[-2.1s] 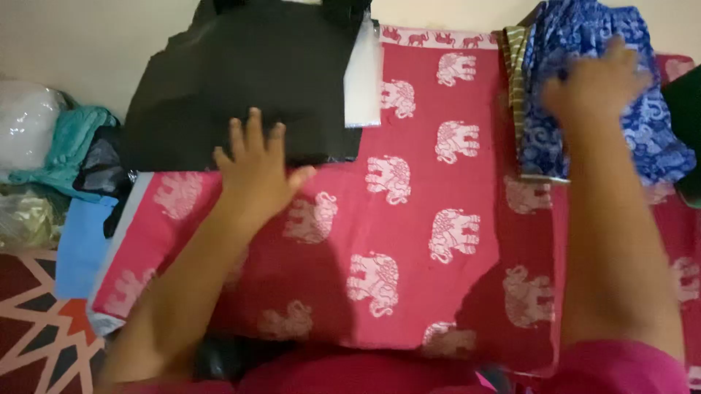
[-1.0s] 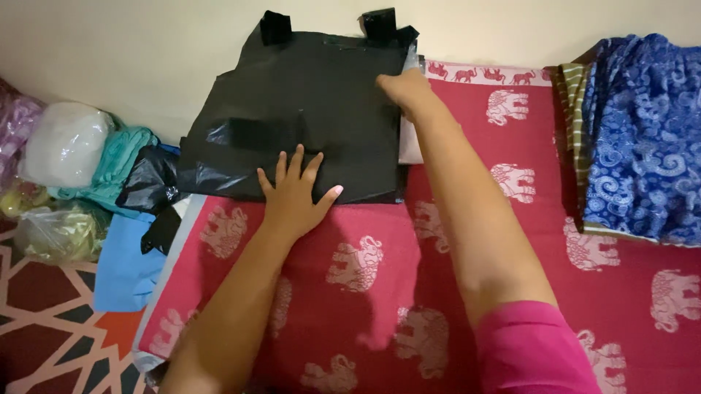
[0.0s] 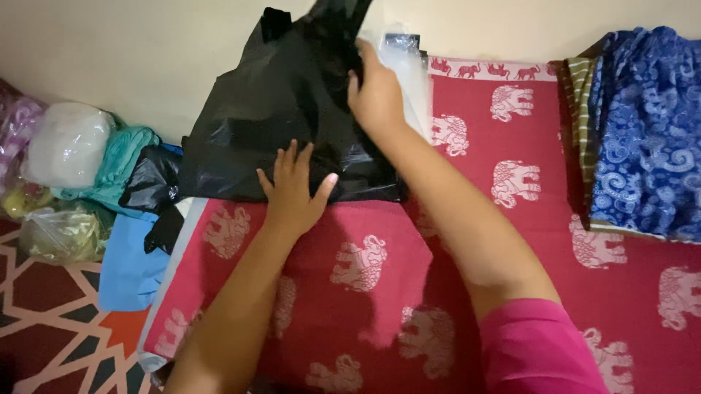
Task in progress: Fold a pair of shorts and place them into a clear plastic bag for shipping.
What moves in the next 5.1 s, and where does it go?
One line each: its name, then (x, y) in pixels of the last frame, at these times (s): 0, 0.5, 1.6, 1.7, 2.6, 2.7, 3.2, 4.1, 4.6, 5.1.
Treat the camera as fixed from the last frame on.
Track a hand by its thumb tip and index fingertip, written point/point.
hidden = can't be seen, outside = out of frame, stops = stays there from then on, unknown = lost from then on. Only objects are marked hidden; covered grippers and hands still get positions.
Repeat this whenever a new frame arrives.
stack of black plastic bags: (294, 118) (261, 163) (229, 312) (227, 321) (217, 325) (217, 325) (211, 318) (213, 308) (198, 328) (157, 283)
stack of clear plastic bags: (410, 93) (410, 93) (410, 93) (410, 93) (410, 93) (410, 93) (410, 93) (333, 91) (423, 132) (485, 159)
left hand: (333, 180)/(308, 147) (296, 166)/(179, 138) (160, 347)/(178, 342) (176, 348)/(172, 325) (161, 369)/(183, 356) (163, 370)/(182, 356) (165, 361)/(178, 347) (167, 351)/(185, 342) (140, 380)/(144, 358) (84, 139)/(120, 148)
right hand: (356, 79)/(359, 40) (299, 171)/(281, 159) (292, 381)/(266, 390) (292, 393)/outside (417, 23)/(408, 37) (422, 31)/(417, 34) (350, 131)/(352, 127) (353, 136)/(355, 136) (426, 197)/(452, 201) (516, 242)/(514, 234)

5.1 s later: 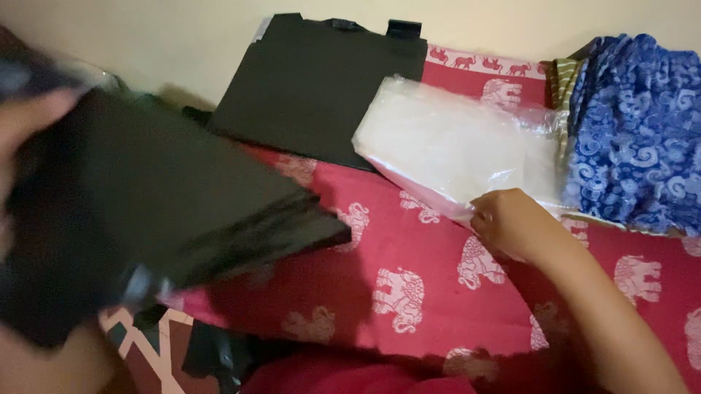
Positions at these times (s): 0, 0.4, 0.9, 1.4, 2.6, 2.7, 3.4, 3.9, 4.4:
stack of black plastic bags: (148, 208) (283, 136) (286, 137) (221, 148) stops
stack of clear plastic bags: (458, 148) (474, 157) (488, 137) (548, 137) (325, 92) (326, 94) (333, 94) (337, 91) (337, 91)
single clear plastic bag: hidden hidden hidden hidden hidden hidden (361, 179) (357, 201) (334, 256)
left hand: (91, 75)/(121, 92) (294, 15)/(291, 27) (343, 53)/(344, 44) (367, 151)/(354, 118) (275, 102)/(248, 85) (281, 108)/(256, 87) (231, 53)/(242, 55) (319, 201)/(333, 224) (340, 168)/(359, 144)
right hand: (479, 221)/(478, 217) (509, 218)/(504, 213) (537, 208)/(537, 205) (606, 100)/(603, 114) (366, 93)/(373, 69) (368, 97)/(384, 63) (396, 251)/(372, 238) (455, 203)/(452, 178) (385, 288)/(365, 255)

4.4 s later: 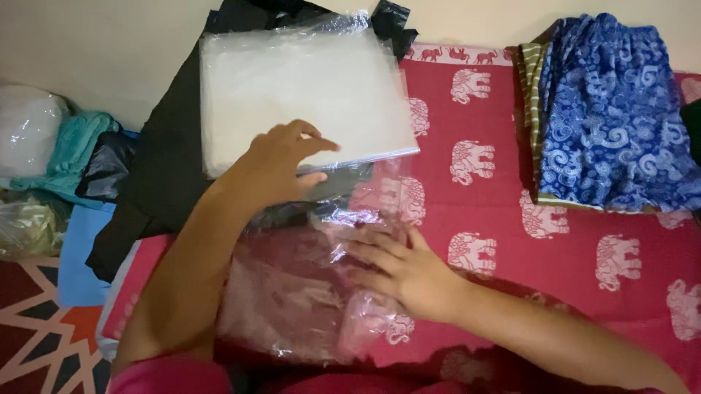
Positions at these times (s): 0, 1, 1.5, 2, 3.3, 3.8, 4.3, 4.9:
single clear plastic bag: (318, 274) (442, 275) (516, 271) (539, 307) (397, 202) (358, 222) (339, 200) (339, 200)
left hand: (317, 182)/(334, 155) (295, 154)/(304, 131) (305, 161)/(309, 116) (390, 202)/(367, 182) (176, 82)/(222, 40) (244, 105)/(240, 97) (328, 132)/(312, 80) (346, 177)/(335, 134)
right hand: (373, 301)/(350, 270) (547, 336)/(553, 291) outside outside (686, 304)/(667, 275) (539, 264)/(532, 238) (630, 212)/(646, 152) (615, 209)/(625, 148)

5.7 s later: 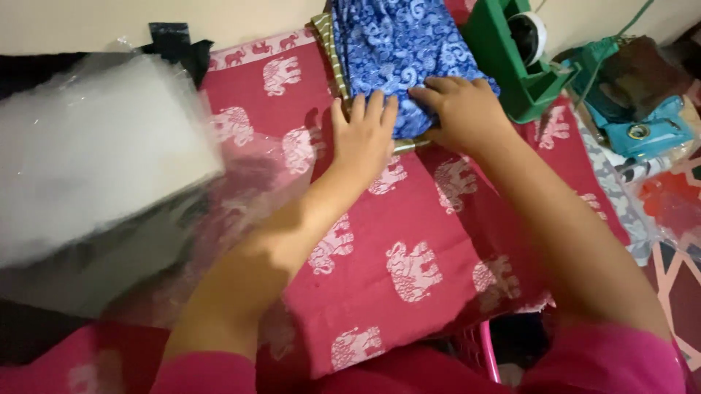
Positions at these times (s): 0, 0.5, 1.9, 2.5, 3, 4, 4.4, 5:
blue paisley shorts: (405, 57) (411, 64) (416, 58) (422, 237) (429, 322) (424, 254) (421, 253) (422, 285)
left hand: (393, 138)/(392, 96) (397, 148)/(396, 102) (390, 133)/(402, 100) (372, 322)/(386, 313) outside/(393, 372) (390, 239)/(365, 233) (395, 230)/(369, 186) (387, 276)/(398, 223)
right hand: (434, 134)/(415, 89) (461, 123)/(448, 87) (455, 118)/(442, 94) (450, 331)/(439, 317) outside (437, 241)/(443, 203) (436, 243)/(438, 210) (446, 279)/(425, 212)

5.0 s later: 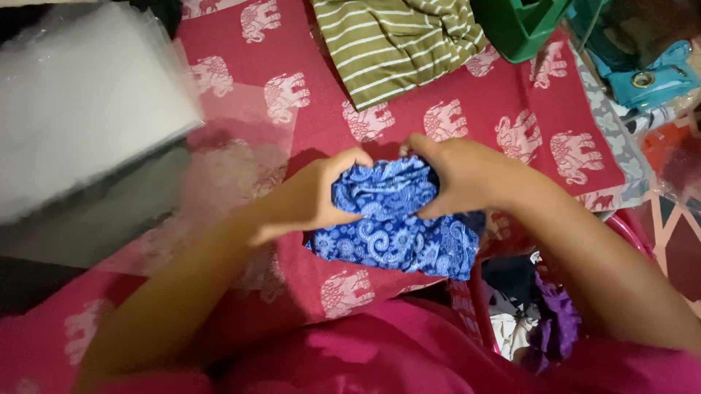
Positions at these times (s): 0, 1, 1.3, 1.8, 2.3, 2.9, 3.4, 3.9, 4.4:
single clear plastic bag: (159, 188) (159, 188) (144, 197) (151, 202) (150, 198) (143, 198) (140, 197) (149, 203) (206, 209)
blue paisley shorts: (392, 219) (429, 203) (430, 206) (431, 196) (346, 222) (329, 216) (274, 215) (210, 245) (207, 241)
left hand: (363, 218)/(374, 164) (274, 218)/(243, 197) (238, 233)/(241, 223) (218, 257)/(222, 244) (225, 258)/(215, 249) (212, 270)/(204, 240) (207, 289)/(168, 228) (202, 259)/(158, 227) (294, 375)/(293, 372)
right hand: (422, 220)/(404, 156) (453, 208)/(442, 165) (459, 208)/(445, 162) (476, 214)/(454, 157) (407, 241)/(365, 185) (387, 235)/(346, 180) (317, 229)/(296, 185) (251, 239)/(226, 222) (239, 253)/(223, 195)

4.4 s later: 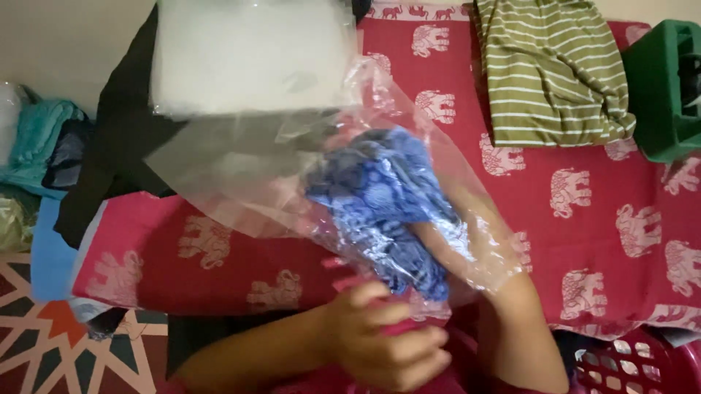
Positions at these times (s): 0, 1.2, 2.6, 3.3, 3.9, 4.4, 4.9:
single clear plastic bag: (340, 181) (499, 228) (467, 212) (437, 218) (426, 229) (429, 233) (445, 237)
blue paisley shorts: (386, 206) (495, 216) (482, 219) (450, 220) (428, 248) (421, 242) (435, 227)
left hand: (434, 351)/(441, 347) outside/(439, 372) (319, 184)/(318, 172) (316, 175)/(305, 165) (401, 275)/(395, 229) (406, 289)/(407, 260) (399, 257)/(406, 260)
right hand: (414, 227)/(413, 174) (512, 256)/(534, 215) (518, 246)/(521, 174) (477, 231)/(473, 186) (448, 228)/(459, 168) (455, 251)/(447, 181) (463, 216)/(480, 186)

